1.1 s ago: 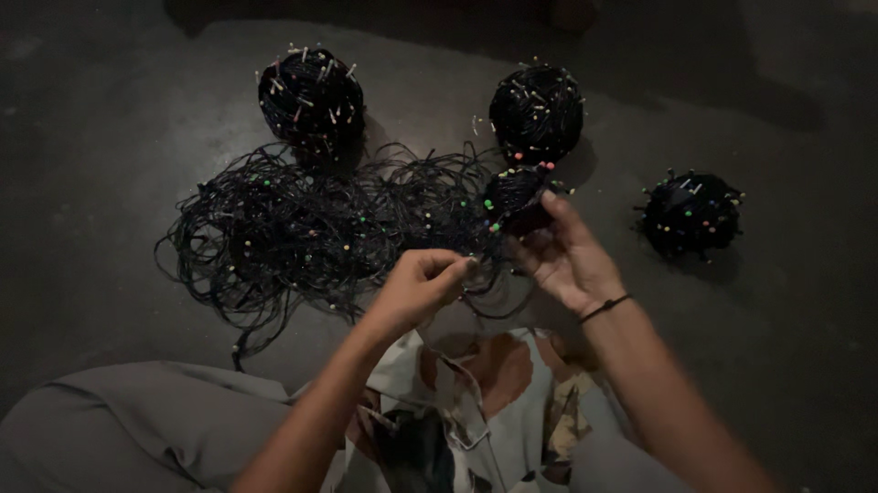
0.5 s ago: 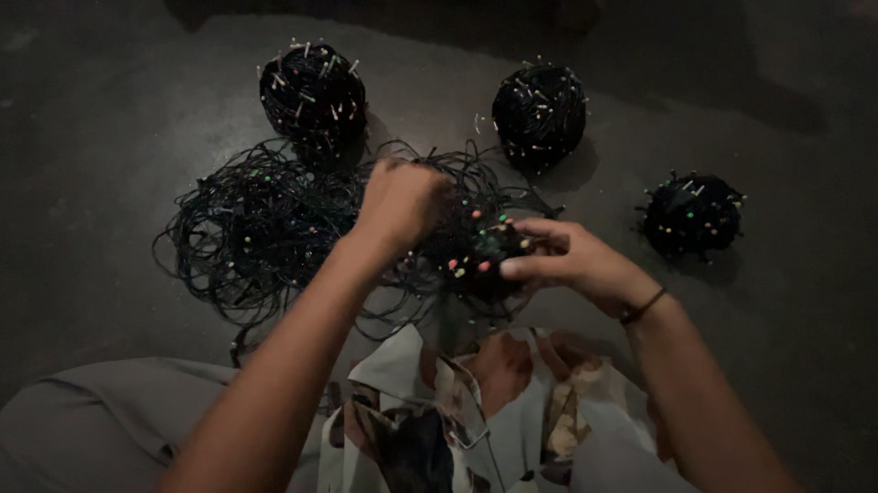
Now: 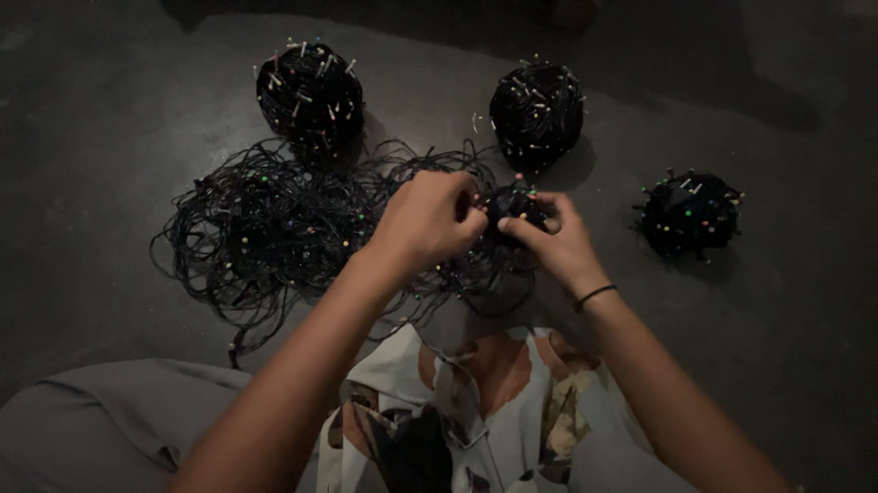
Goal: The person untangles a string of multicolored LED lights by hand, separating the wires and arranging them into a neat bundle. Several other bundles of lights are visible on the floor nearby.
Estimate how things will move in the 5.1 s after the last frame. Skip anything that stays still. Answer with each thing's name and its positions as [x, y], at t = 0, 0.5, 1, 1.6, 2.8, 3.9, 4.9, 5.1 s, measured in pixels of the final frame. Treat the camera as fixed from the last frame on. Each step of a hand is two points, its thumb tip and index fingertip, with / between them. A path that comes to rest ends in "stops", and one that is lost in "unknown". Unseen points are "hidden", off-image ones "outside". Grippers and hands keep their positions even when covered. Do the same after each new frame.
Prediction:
partly wound ball of multicolored string lights: [513, 214] [516, 196] [502, 195] [479, 220] [461, 242] [474, 269] [488, 198] [464, 243]
left hand: [476, 214]/[467, 204] [481, 236]/[492, 222] [464, 252]/[471, 274] [455, 188]/[451, 187] [422, 214]/[421, 206] [440, 239]/[439, 234] [465, 246]/[458, 264] [435, 257]/[426, 265]
right hand: [507, 223]/[527, 199] [528, 206]/[537, 201] [520, 204]/[507, 179] [464, 242]/[494, 189] [460, 260]/[466, 222] [498, 288]/[464, 240] [525, 195]/[497, 196] [485, 248]/[464, 227]

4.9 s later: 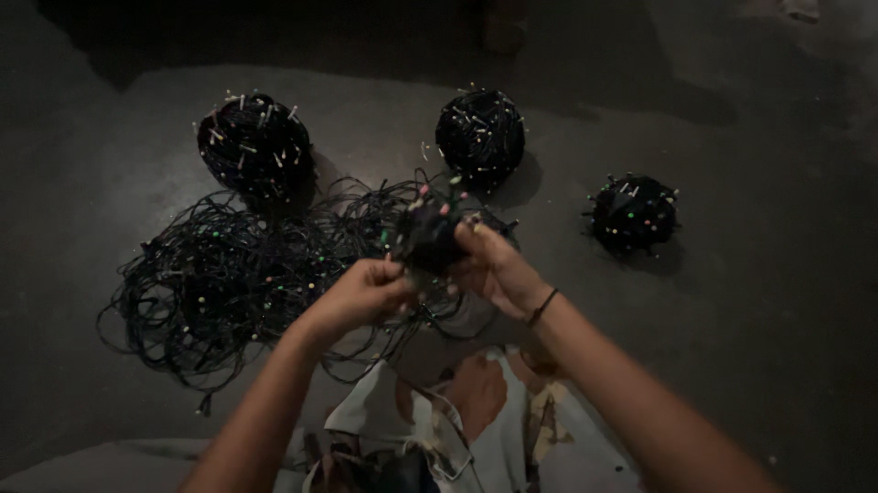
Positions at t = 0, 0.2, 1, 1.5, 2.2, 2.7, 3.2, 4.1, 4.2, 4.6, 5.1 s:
partly wound ball of multicolored string lights: [432, 233] [417, 278] [403, 268] [445, 241] [438, 281] [443, 244] [432, 232] [422, 272] [422, 274] [433, 262] [442, 241]
left hand: [419, 280]/[415, 300] [392, 294]/[385, 303] [382, 229]/[367, 228] [419, 282]/[413, 274] [394, 290]/[395, 294] [408, 262]/[406, 259] [420, 305]/[425, 318] [395, 239]/[379, 241] [397, 243]/[381, 248] [403, 252]/[392, 257] [427, 299]/[424, 296]
right hand: [466, 226]/[442, 228] [433, 285]/[413, 264] [402, 297]/[412, 249] [456, 240]/[459, 231] [460, 293]/[434, 254] [443, 245]/[462, 224] [466, 231]/[459, 234] [424, 285]/[439, 254] [424, 286]/[438, 229] [429, 266]/[441, 241] [470, 232]/[448, 235]

